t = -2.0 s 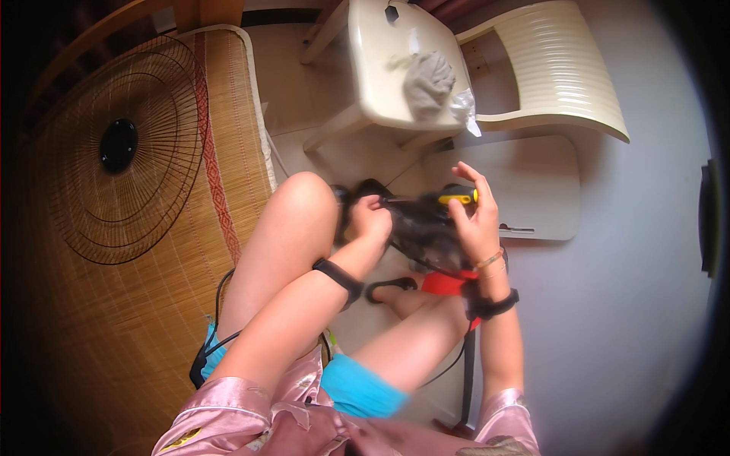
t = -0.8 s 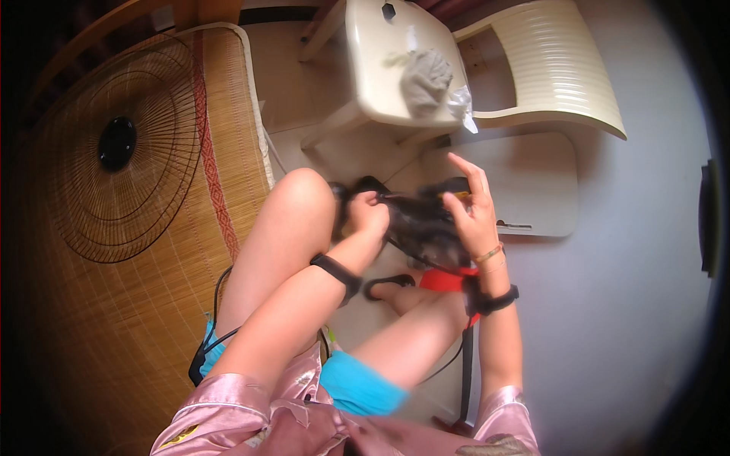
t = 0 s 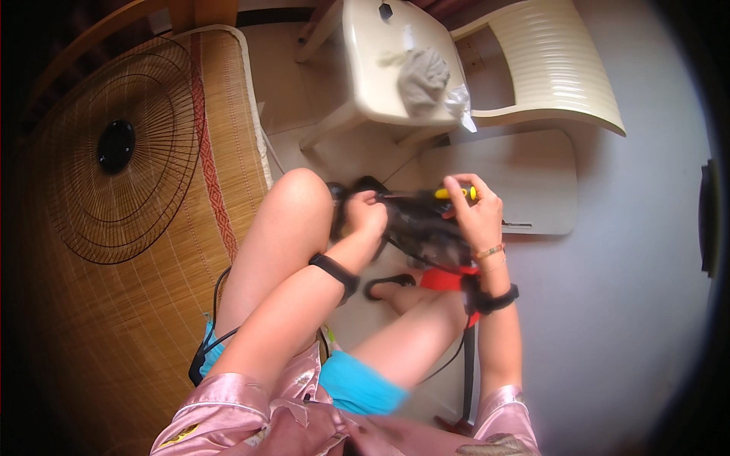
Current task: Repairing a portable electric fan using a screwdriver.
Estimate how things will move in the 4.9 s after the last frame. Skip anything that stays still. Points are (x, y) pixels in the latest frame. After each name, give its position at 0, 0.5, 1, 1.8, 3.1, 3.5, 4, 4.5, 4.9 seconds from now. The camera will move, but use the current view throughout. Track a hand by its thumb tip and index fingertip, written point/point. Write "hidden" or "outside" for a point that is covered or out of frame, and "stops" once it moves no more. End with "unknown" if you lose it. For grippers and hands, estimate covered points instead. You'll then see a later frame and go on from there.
right hand: (446, 188)/(453, 183) (445, 186)/(458, 174) (444, 185)/(452, 169) (449, 180)/(462, 182) (443, 177)/(463, 195) (446, 181)/(452, 186) (474, 179)/(474, 196) (462, 183)/(464, 197) (448, 183)/(455, 194)

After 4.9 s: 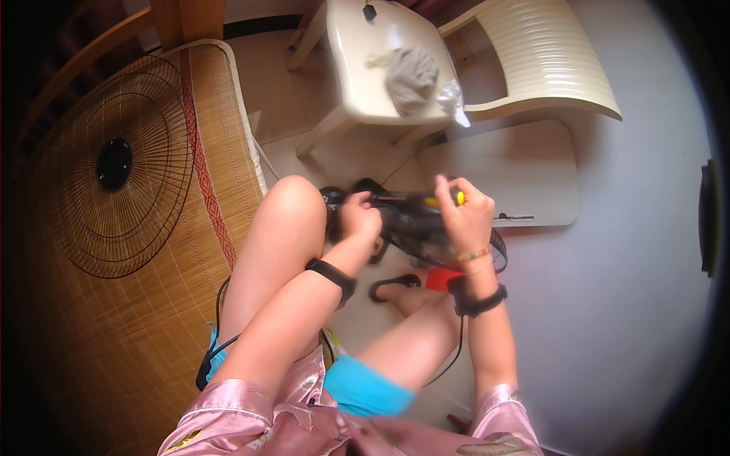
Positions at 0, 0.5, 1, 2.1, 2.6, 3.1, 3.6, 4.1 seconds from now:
black and yellow screwdriver: (432, 201) (430, 195) (434, 189) (439, 188) (436, 187) (499, 195) (467, 296) (360, 257)
black electric fan: (414, 226) (414, 224) (415, 224) (416, 223) (416, 222) (422, 222) (430, 225) (431, 224)
left hand: (367, 212)/(368, 194) (368, 213)/(367, 192) (368, 214)/(368, 193) (370, 214)/(369, 192) (371, 214)/(369, 192) (362, 205)/(359, 188) (361, 201)/(359, 173) (383, 199)/(388, 178)
right hand: (441, 181)/(449, 192) (430, 190)/(429, 183) (435, 182)/(451, 176) (444, 188)/(452, 163) (434, 176)/(446, 178) (524, 183)/(521, 192) (496, 278)/(487, 286) (373, 237)/(370, 237)

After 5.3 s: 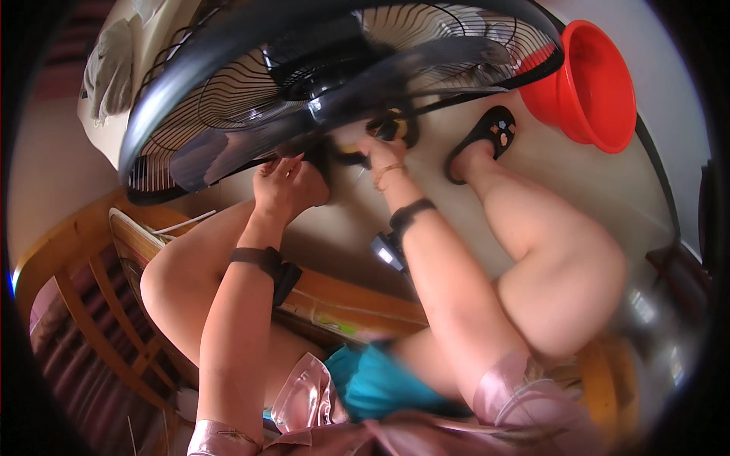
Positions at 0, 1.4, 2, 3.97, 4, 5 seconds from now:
black and yellow screwdriver: (372, 153) (368, 158) (385, 150) hidden hidden (329, 170)
black electric fan: (331, 85) (309, 101) (300, 103) (310, 116) (307, 122) (288, 113)
left hand: (289, 156)/(290, 150) (295, 160)/(291, 158) (285, 171)/(280, 161) (275, 155)/(274, 145) (276, 154)/(274, 143) (279, 166)/(280, 155)
right hand: (358, 133)/(366, 130) (356, 138)/(364, 130) (365, 129)/(374, 118) (363, 136)/(374, 119) (361, 135)/(372, 119) (324, 147)/(334, 141)

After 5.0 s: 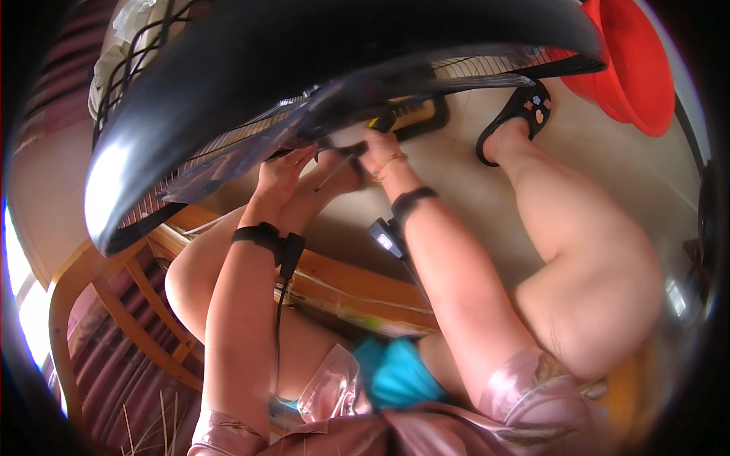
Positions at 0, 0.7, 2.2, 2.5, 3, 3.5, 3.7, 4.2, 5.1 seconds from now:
black and yellow screwdriver: (357, 148) (365, 143) (418, 124) (455, 111) (536, 88) (587, 87) (607, 99) (602, 97) (615, 96)
black electric fan: (308, 91) (303, 83) (324, 76) (326, 71) (355, 53) (371, 50) (380, 44) (393, 37) (362, 43)
left hand: (303, 148)/(303, 136) (303, 139)/(303, 128) (297, 138)/(299, 133) (304, 132)/(305, 124) (309, 125)/(313, 120) (313, 126)/(318, 121) (316, 119)/(318, 115) (315, 117)/(317, 117) (291, 197)/(295, 211)
right hand: (349, 123)/(360, 118) (356, 116)/(363, 112) (412, 95)/(424, 94) (481, 82)/(493, 80) (505, 69)/(527, 71) (548, 43)/(568, 49) (567, 53)/(585, 56) (568, 54)/(588, 61) (581, 25)/(581, 39)

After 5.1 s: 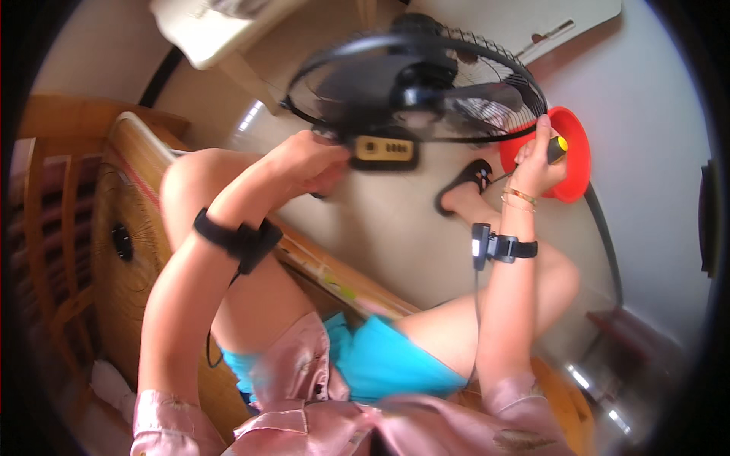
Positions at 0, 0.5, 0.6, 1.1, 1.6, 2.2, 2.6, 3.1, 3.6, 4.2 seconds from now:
black and yellow screwdriver: (550, 153) (551, 155) (554, 158) (498, 155) (476, 192) (535, 194) (521, 181) (440, 186) (412, 182) (420, 178)
round wire front fan grille: (122, 242) (122, 242) (122, 235) (64, 214) (257, 180) (447, 220) (451, 206) (459, 163) (459, 176) (468, 170)
black electric fan: (419, 91) (427, 82) (435, 81) (410, 76) (424, 86) stops
left hand: (342, 155)/(335, 168) (175, 269)/(152, 255) (173, 269)/(164, 261) unknown
right hand: (543, 121)/(540, 128) (550, 122)/(536, 127) (554, 128)/(539, 132) (517, 125)/(509, 131) (491, 143)/(439, 155) (537, 184)/(517, 181) (516, 169)/(500, 165) (479, 172)/(450, 167) (448, 158)/(428, 150) (442, 156)/(423, 146)

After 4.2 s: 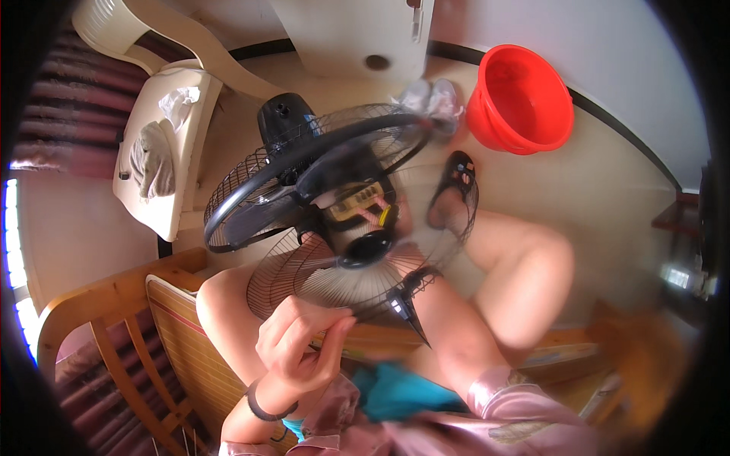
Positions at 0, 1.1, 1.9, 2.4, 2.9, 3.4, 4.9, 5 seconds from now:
black and yellow screwdriver: (388, 219) (382, 231) (401, 211) (276, 207) (353, 243) (341, 237) (353, 193) (344, 191)
round wire front fan grille: (367, 245) (339, 225) (325, 218) (284, 243) (304, 305) (350, 277) (282, 238) (278, 239)
black electric fan: (314, 173) (314, 173) (310, 175) (275, 199) (272, 200) (232, 228) (254, 221) (251, 222)
left hand: (340, 311)/(340, 315) (271, 262)/(267, 261) (246, 209)/(232, 181) (253, 187)/(236, 168) (227, 257)/(226, 252) (201, 308)/(207, 299) (250, 233)/(238, 224) (249, 234)/(237, 224)
right hand: (395, 188)/(376, 186) (398, 184)/(382, 190) (411, 170)/(396, 183) (275, 228)/(205, 167) (353, 262)/(327, 237) (353, 249)/(317, 222) (333, 226)/(335, 176) (326, 224)/(328, 175)

